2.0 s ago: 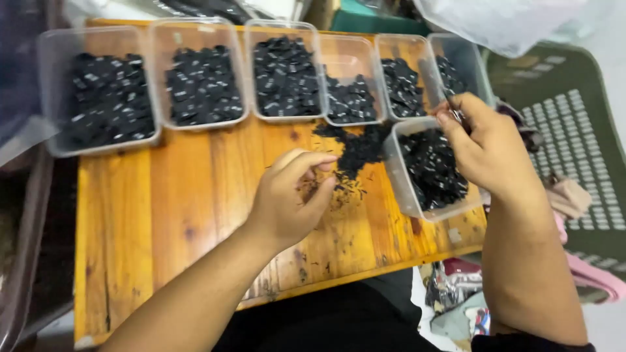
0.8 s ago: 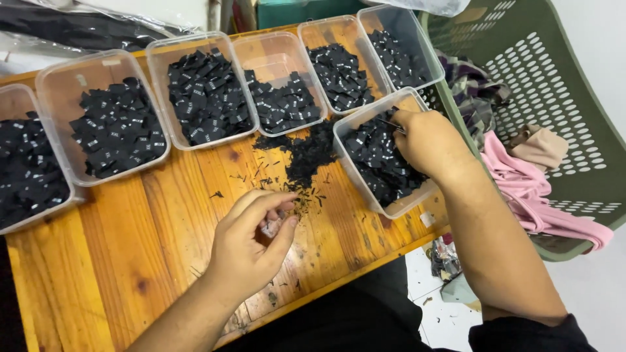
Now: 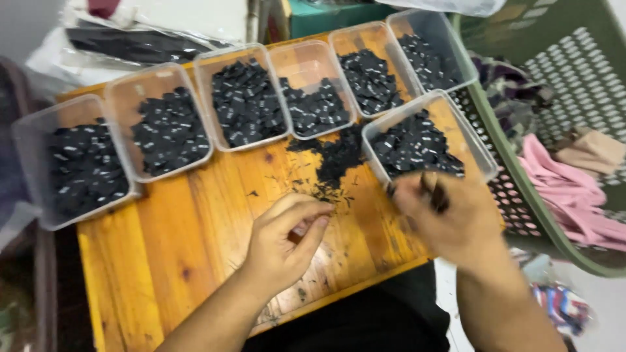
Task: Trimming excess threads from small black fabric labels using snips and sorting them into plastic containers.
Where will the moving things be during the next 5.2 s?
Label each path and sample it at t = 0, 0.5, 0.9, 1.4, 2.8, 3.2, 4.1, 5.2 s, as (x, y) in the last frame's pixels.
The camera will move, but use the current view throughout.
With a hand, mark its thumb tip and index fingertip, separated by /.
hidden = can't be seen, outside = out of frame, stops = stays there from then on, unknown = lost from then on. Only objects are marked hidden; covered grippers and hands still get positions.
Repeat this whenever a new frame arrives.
black thread snips: (435, 195) (342, 202) (351, 212) (400, 201) (348, 201) (345, 199) (314, 204) (316, 203)
large clear square tub of black labels: (426, 149) (426, 149) (426, 149) (436, 152) (421, 168) stops
small black fabric label: (390, 190) (314, 207) (313, 204) hidden (303, 202) (305, 204) (302, 198) (307, 201)
left hand: (326, 217)/(334, 209) (303, 206)/(314, 195) (307, 210)/(308, 201) (309, 218)/(303, 219) (311, 205)/(308, 192) (310, 207)/(309, 192) (301, 200)/(303, 192) (304, 203)/(306, 195)
right hand: (402, 189)/(395, 193) (320, 205)/(317, 217) (325, 217)/(321, 213) (387, 208)/(398, 185) (313, 206)/(314, 194) (312, 199)/(312, 193) (317, 210)/(312, 224) (321, 209)/(313, 224)

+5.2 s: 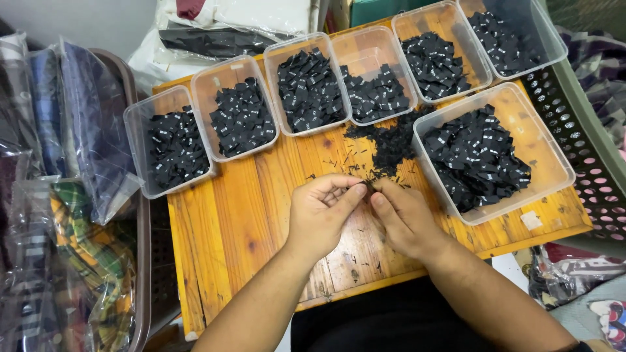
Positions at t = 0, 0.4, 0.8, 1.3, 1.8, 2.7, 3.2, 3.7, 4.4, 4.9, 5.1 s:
black thread snips: (373, 188) (373, 189) (387, 181) (395, 186) (388, 190) (364, 190) stops
left hand: (361, 185)/(363, 178) (362, 187)/(364, 179) (361, 182)/(363, 175) (368, 200)/(361, 167) (353, 186)/(349, 156) (350, 187)/(334, 145) (353, 191)/(338, 148) stops
right hand: (378, 193)/(369, 209) (378, 194)/(371, 212) (397, 180)/(377, 190) (369, 187)/(366, 185) (367, 190)/(361, 186) (373, 193)/(359, 205) (372, 192)/(358, 200) (369, 190)/(358, 204) stops

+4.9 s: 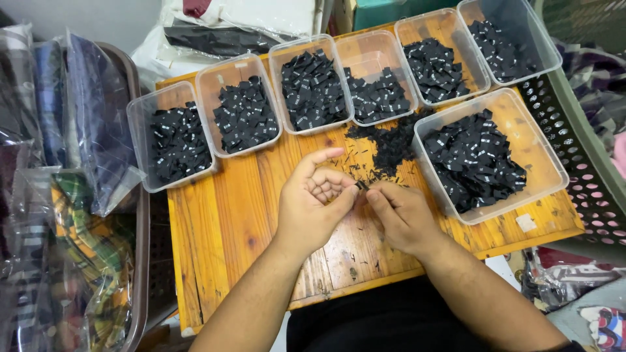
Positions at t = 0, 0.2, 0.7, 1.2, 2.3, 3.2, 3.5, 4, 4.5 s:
black thread snips: (364, 187) (366, 187) (363, 188) (363, 189) (398, 184) (387, 176) (391, 186) (355, 205) (361, 201)
left hand: (355, 190)/(341, 147) (355, 189)/(340, 146) (355, 191)/(341, 148) (354, 192)/(340, 149) (342, 179)/(341, 155) (167, 147)/(166, 126) (170, 150)/(175, 127) (274, 165)/(288, 152) (351, 188)/(351, 181)
right hand: (371, 189)/(360, 204) (374, 190)/(360, 206) (371, 189)/(360, 206) (371, 187)/(362, 209) (416, 167)/(377, 173) (385, 184)/(369, 182) (381, 189)/(370, 184) (356, 214)/(365, 195) (361, 213)/(368, 191)

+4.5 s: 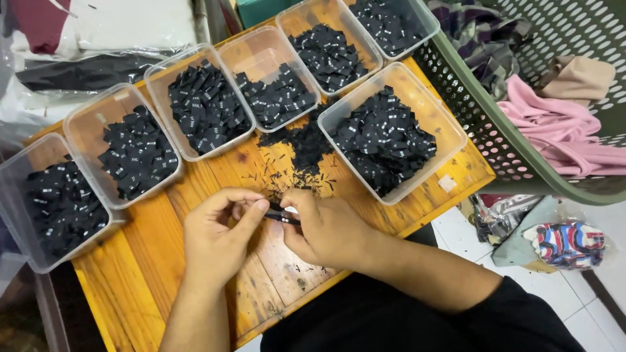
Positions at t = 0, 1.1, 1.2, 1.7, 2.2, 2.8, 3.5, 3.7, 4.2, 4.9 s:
black thread snips: (283, 214) (370, 143) (364, 143) (403, 123) (397, 127) (381, 132) (355, 127) (351, 131) (369, 124) (386, 111)
left hand: (266, 206)/(263, 199) (271, 206)/(271, 180) (272, 207)/(272, 182) (277, 212)/(283, 192) (280, 212)/(286, 194) (280, 209)/(291, 199) stops
right hand: (287, 227)/(287, 202) (360, 170)/(367, 151) (361, 171)/(365, 144) (401, 132)/(403, 125) (399, 134)/(396, 126) (382, 139)/(366, 133) (361, 137)/(364, 132) (356, 147)/(363, 134) (367, 134)/(366, 125) (373, 134)/(363, 122)

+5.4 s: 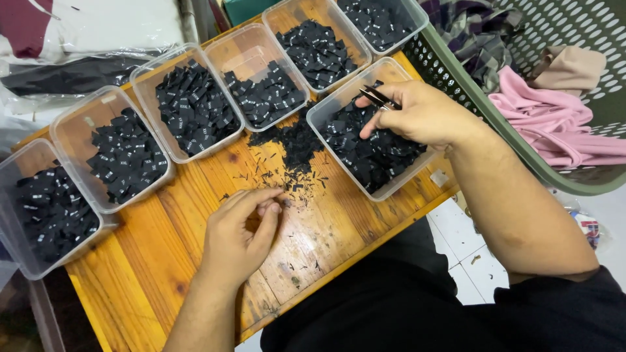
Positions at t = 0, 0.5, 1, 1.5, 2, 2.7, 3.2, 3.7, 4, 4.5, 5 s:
black thread snips: (379, 99) (377, 134) (376, 142) (392, 115) (373, 138) (370, 139) (391, 109) (292, 195) (297, 196) (301, 192) (296, 199)
left hand: (274, 206)/(284, 196) (275, 208)/(285, 198) (274, 207)/(284, 198) (269, 207)/(279, 198) (265, 204)/(276, 196) (266, 205)/(278, 198) (272, 202)/(278, 182) (254, 186)/(297, 177) (235, 187)/(286, 168) (245, 188)/(289, 163) (253, 183)/(289, 162)
right hand: (381, 124)/(358, 109) (383, 154)/(366, 138) (379, 165)/(372, 153) (375, 136)/(378, 131) (371, 164)/(368, 153) (365, 160)/(363, 150) (369, 139)/(367, 125) (289, 216)/(273, 197) (290, 213)/(276, 194) (288, 202)/(281, 193) (288, 203)/(280, 196)

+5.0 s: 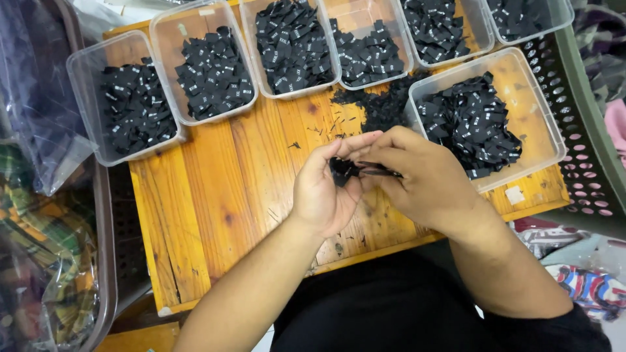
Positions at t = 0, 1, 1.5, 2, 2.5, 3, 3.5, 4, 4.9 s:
black thread snips: (377, 170) (410, 156) (415, 152) (409, 145) (401, 146) (398, 128) (363, 145) stops
small bunch of black fabric labels: (342, 170) (338, 164) (325, 162) stops
small black fabric label: hidden (375, 147) (359, 141) (360, 142) (371, 147) (366, 145) (356, 141) stops
left hand: (334, 141)/(376, 132) (378, 158)/(375, 145) (358, 146)/(360, 145) (358, 144)/(359, 143) (368, 153)/(366, 142) (359, 148)/(360, 141) (349, 141)/(351, 133) (354, 144)/(355, 137) (355, 143)/(356, 138)
right hand: (366, 172)/(361, 163) (385, 157)/(386, 127) (381, 158)/(381, 126) (373, 147)/(375, 143) (376, 153)/(378, 154) (396, 134)/(378, 134) (376, 150)/(362, 169) stops

